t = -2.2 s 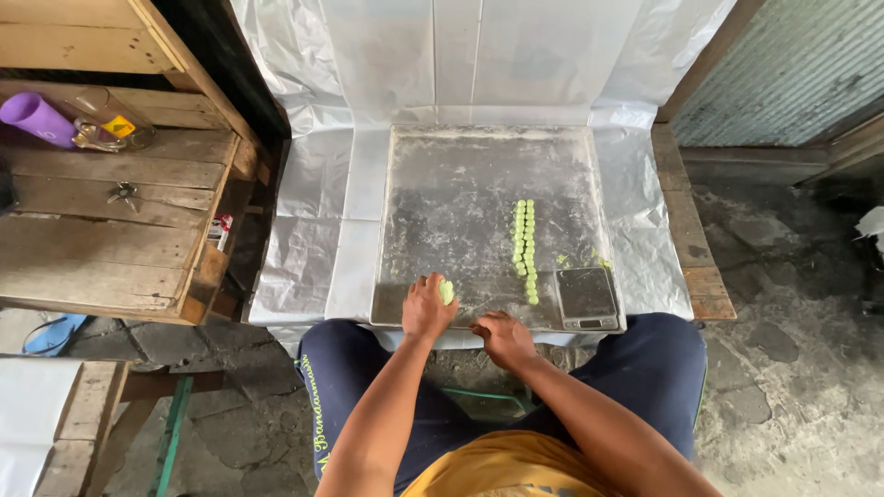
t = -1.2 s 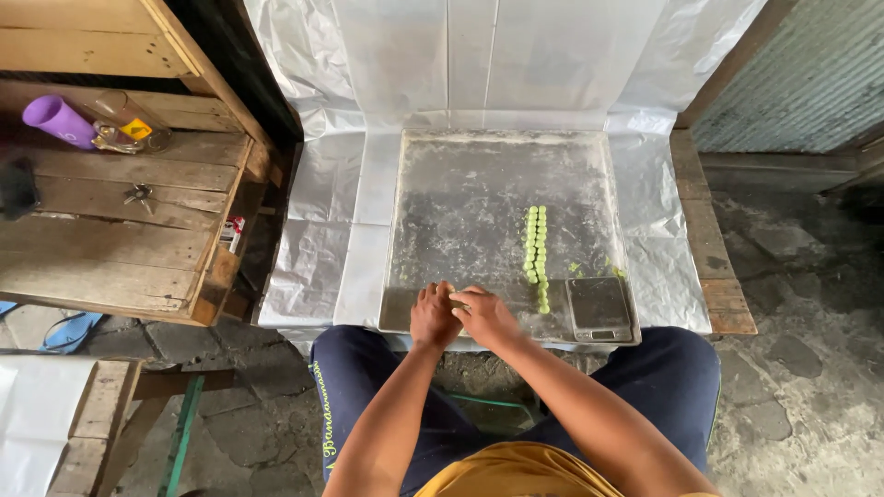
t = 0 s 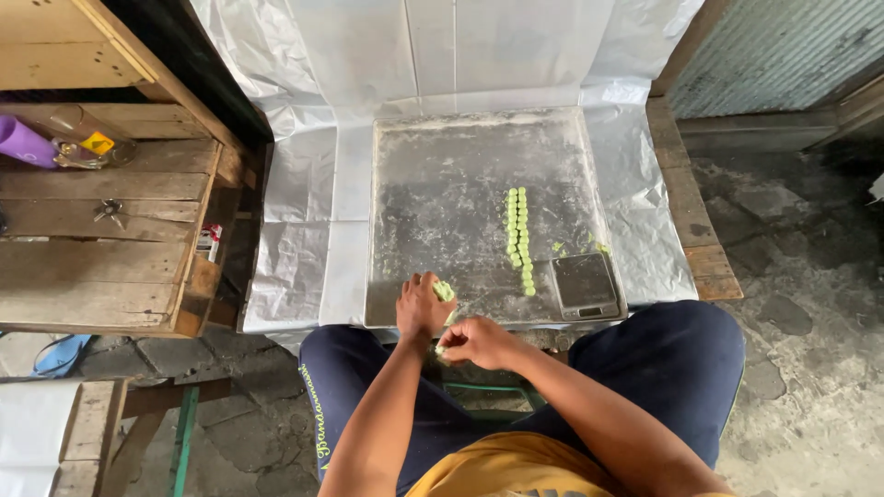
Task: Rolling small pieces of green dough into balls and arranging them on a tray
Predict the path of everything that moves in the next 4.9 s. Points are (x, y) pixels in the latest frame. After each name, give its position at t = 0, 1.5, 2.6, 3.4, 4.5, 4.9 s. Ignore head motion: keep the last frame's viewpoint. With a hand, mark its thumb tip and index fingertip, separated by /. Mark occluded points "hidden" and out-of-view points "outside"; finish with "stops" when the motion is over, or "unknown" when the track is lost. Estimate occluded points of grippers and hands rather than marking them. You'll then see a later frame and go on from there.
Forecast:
small piece of green dough: (441, 351) (535, 282) (506, 307) (494, 297) (502, 300) (413, 272)
left hand: (451, 299)/(436, 287) (451, 304)/(438, 274) (456, 308)/(459, 300) (488, 301)/(491, 286) (497, 304)/(500, 295) (417, 274)/(401, 254)
right hand: (445, 358)/(442, 353) (542, 285)/(536, 275) (510, 315)/(506, 304) (518, 291)/(511, 293) (505, 304)/(508, 297) (475, 333)/(473, 330)

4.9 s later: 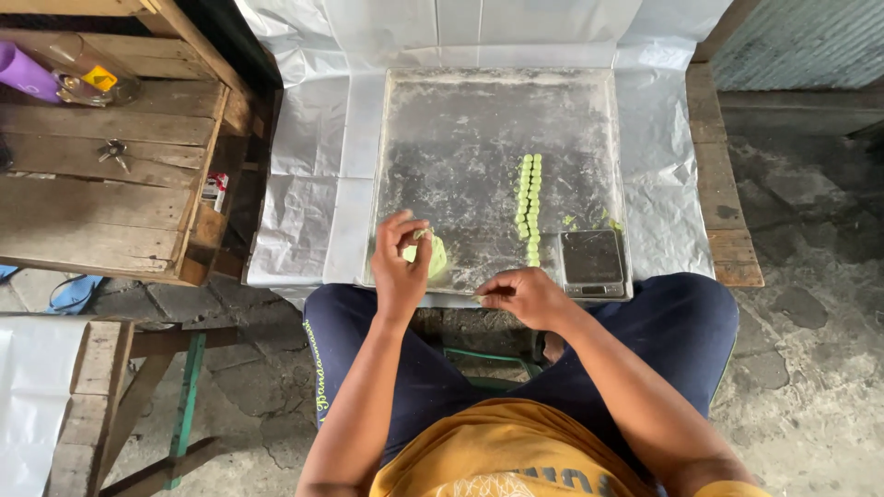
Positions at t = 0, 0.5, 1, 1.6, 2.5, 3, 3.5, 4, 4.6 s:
small piece of green dough: (420, 233) hidden hidden hidden (579, 257) (578, 252) hidden hidden hidden
left hand: (424, 236)/(409, 214) (437, 265)/(436, 258) (468, 266)/(477, 251) (497, 288)/(477, 240) (441, 269)/(427, 235) (449, 273)/(419, 233) (467, 268)/(498, 261) (433, 285)/(505, 250) (441, 259)/(520, 246)
right hand: (480, 301)/(478, 298) (437, 264)/(440, 257) (474, 247)/(456, 257) (543, 270)/(543, 256) (577, 259)/(579, 255) (574, 255)/(583, 253) (488, 310)/(485, 313) (430, 344)/(419, 293) (467, 407)/(445, 310)

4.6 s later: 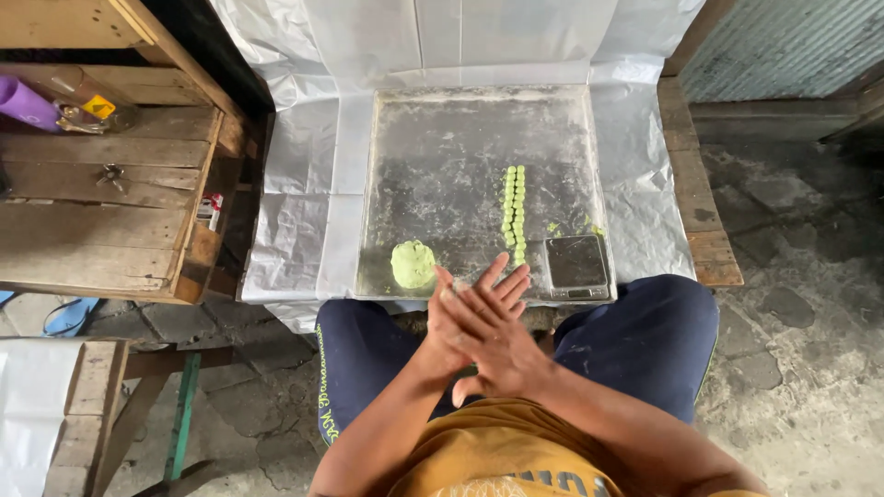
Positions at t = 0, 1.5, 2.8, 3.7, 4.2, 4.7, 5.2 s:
left hand: (426, 267)/(502, 252) (433, 267)/(506, 251) (453, 296)/(529, 262) (458, 277)/(526, 269) (450, 272)/(525, 275) (440, 262)/(516, 260) (444, 264)/(516, 257)
right hand: (453, 407)/(430, 314) (465, 383)/(451, 292) (453, 408)/(434, 289) (465, 353)/(476, 249) (468, 354)/(472, 253) (475, 364)/(469, 270) (471, 382)/(453, 288)

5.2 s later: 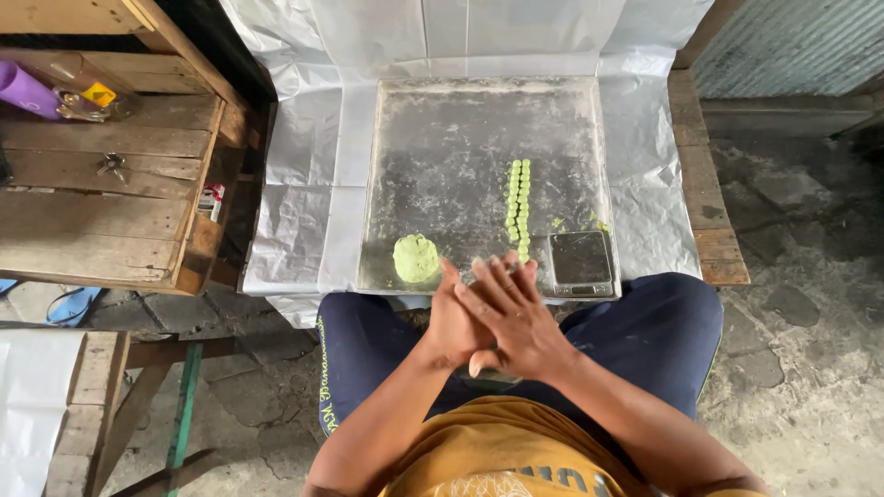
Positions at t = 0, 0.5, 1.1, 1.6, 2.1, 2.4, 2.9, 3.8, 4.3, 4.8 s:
left hand: (447, 261)/(520, 255) (453, 267)/(530, 266) (446, 260)/(524, 256) (437, 255)/(509, 244) (442, 262)/(507, 243) (452, 262)/(522, 253) (447, 290)/(513, 245) (435, 262)/(506, 254) (446, 274)/(516, 256) (459, 274)/(538, 269)
right hand: (473, 381)/(456, 286) (468, 395)/(446, 299) (475, 381)/(459, 287) (474, 378)/(458, 287) (466, 392)/(451, 295) (466, 355)/(455, 256) (476, 351)/(470, 249) (475, 391)/(469, 290) (470, 408)/(457, 304) (461, 424)/(440, 322)

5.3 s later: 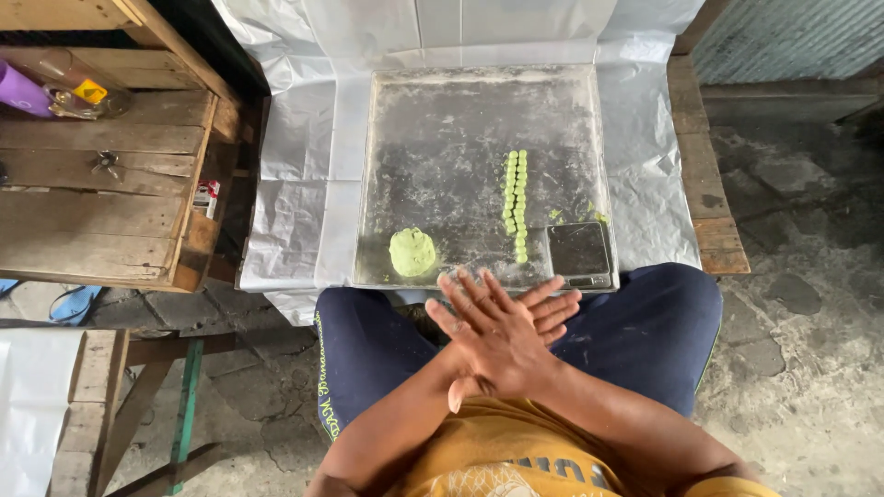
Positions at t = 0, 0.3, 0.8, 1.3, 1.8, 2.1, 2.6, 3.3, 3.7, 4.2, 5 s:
left hand: (466, 259)/(536, 254) (457, 268)/(530, 259) (442, 262)/(522, 255) (452, 263)/(530, 259) (464, 287)/(523, 257) (487, 326)/(521, 261) (468, 272)/(536, 267) (445, 254)/(522, 244) (465, 254)/(527, 244) (451, 261)/(513, 248) (444, 378)/(417, 289)
right hand: (455, 416)/(430, 304) (479, 370)/(465, 272) (477, 374)/(464, 282) (474, 396)/(451, 302) (458, 420)/(432, 316) (458, 363)/(450, 257) (464, 354)/(459, 247) (447, 385)/(430, 277) (461, 342)/(467, 235) (467, 343)/(465, 244) (446, 381)/(429, 274)

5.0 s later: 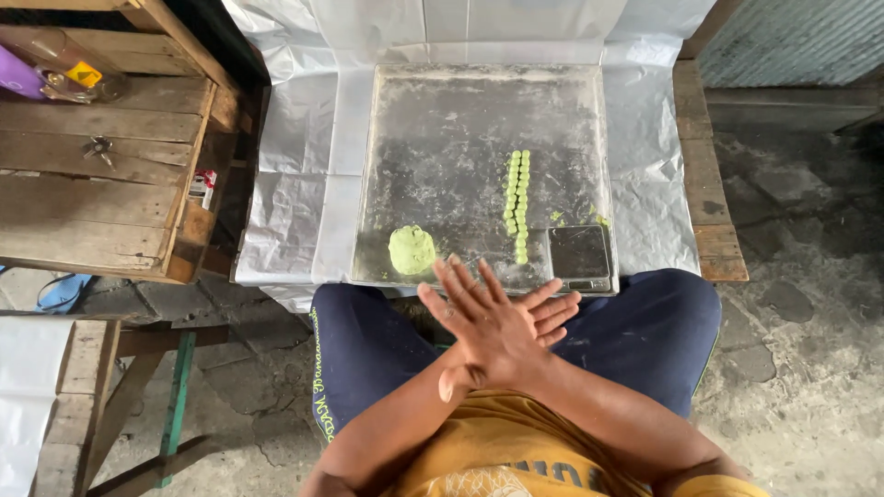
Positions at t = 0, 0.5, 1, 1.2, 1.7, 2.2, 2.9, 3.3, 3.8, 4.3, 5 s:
left hand: (447, 380)/(421, 288) (446, 376)/(440, 266) (439, 292)/(493, 237) (465, 263)/(536, 257) (483, 282)/(522, 240) (475, 263)/(546, 263) (451, 244)/(524, 245) (466, 252)/(525, 250) (445, 239)/(512, 227) (428, 235)/(503, 223) (460, 245)/(530, 244)
right hand: (448, 382)/(434, 274) (452, 372)/(446, 261) (468, 351)/(461, 244) (451, 414)/(423, 301) (451, 390)/(439, 285) (454, 368)/(445, 265) (460, 369)/(453, 275) (507, 313)/(482, 228) (479, 337)/(471, 277) (479, 342)/(477, 281) (472, 337)/(485, 262)

